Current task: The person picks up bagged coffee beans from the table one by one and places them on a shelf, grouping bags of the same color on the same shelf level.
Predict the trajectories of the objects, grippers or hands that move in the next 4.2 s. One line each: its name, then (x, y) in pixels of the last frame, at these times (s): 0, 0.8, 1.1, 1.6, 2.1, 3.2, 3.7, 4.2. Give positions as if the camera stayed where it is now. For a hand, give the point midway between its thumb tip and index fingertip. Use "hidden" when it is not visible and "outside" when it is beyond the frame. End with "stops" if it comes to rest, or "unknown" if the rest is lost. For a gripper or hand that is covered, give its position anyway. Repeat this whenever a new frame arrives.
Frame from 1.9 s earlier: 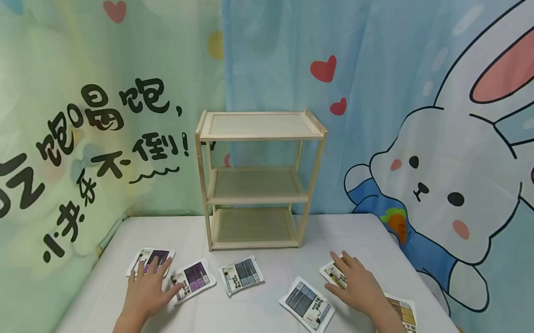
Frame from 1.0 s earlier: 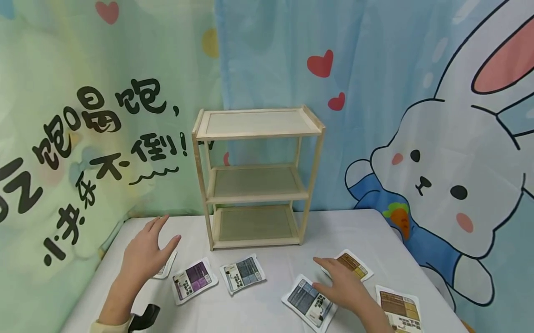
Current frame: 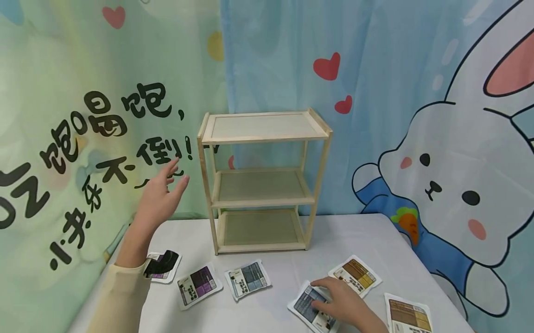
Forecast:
white coffee bag with blue-gray label: (315, 309) (315, 309) (315, 309) (315, 308) (302, 289) (252, 192) (240, 133) (230, 106)
left hand: (207, 167) (221, 129) (225, 129) stops
right hand: (324, 286) (326, 294) (326, 295) (322, 292) (310, 271) (268, 180) (255, 125) (248, 96)

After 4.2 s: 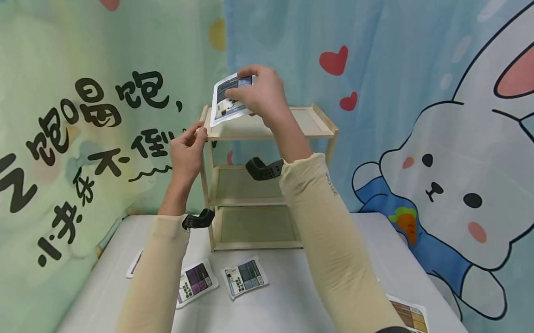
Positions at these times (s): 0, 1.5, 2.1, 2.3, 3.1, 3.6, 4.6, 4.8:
white coffee bag with blue-gray label: (233, 99) (231, 115) stops
right hand: (251, 89) (252, 106) (256, 106) (261, 107) (284, 117) (298, 172) (286, 262) (281, 273)

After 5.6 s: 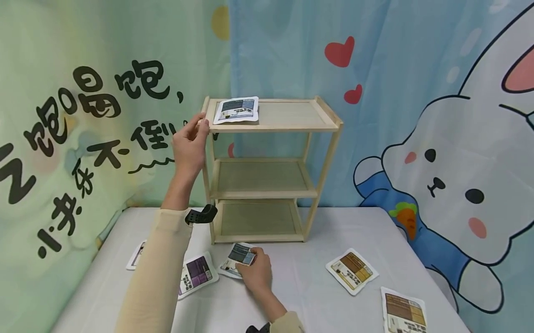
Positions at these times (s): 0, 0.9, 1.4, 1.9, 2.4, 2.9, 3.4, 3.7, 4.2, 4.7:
white coffee bag with blue-gray label: (239, 261) (253, 254) (268, 240) (283, 216) (299, 182) (322, 120) (322, 85) (313, 88) (302, 95) (300, 104)
right hand: (263, 251) (273, 245) (287, 233) (301, 211) (317, 180) (339, 122) (339, 88) (331, 89) (320, 97) (318, 103)

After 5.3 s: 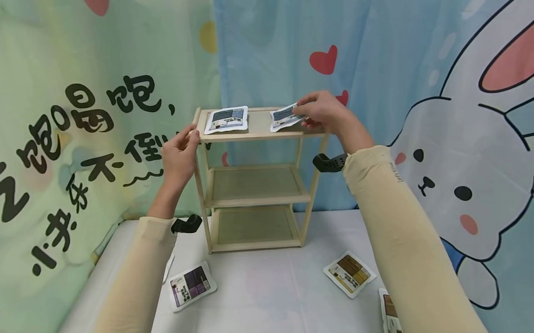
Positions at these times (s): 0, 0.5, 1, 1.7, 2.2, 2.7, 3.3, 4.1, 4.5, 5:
white coffee bag with yellow-brown label: (350, 274) (350, 274) (350, 274) (350, 274) (350, 274) (348, 273) (343, 266) (328, 265) (312, 255) (280, 220)
right hand: (311, 113) (319, 112) (328, 112) (363, 197) (370, 253) (370, 266) (362, 254) (342, 250) (326, 240) (297, 209)

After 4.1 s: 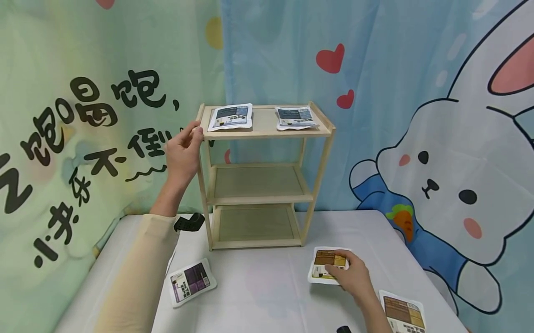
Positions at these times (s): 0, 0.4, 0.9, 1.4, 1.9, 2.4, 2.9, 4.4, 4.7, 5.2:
white coffee bag with yellow-brown label: (330, 265) (315, 255) (283, 219) (253, 191) (237, 176) (228, 177) (228, 181) (230, 183) stops
right hand: (343, 251) (328, 240) (300, 208) (270, 181) (257, 167) (247, 169) (247, 171) (256, 172) (264, 171) (277, 182)

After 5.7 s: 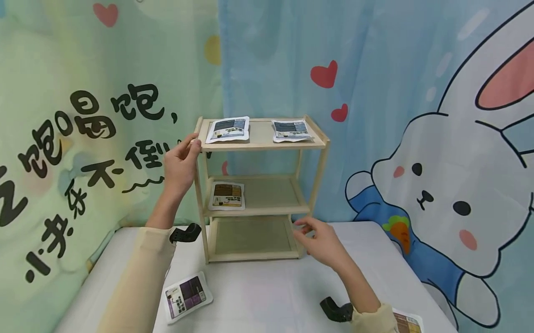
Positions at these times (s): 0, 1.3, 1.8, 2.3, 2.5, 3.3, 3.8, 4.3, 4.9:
white coffee bag with yellow-brown label: (404, 324) hidden hidden hidden (354, 296) (308, 248) (296, 218) (283, 190) (277, 185)

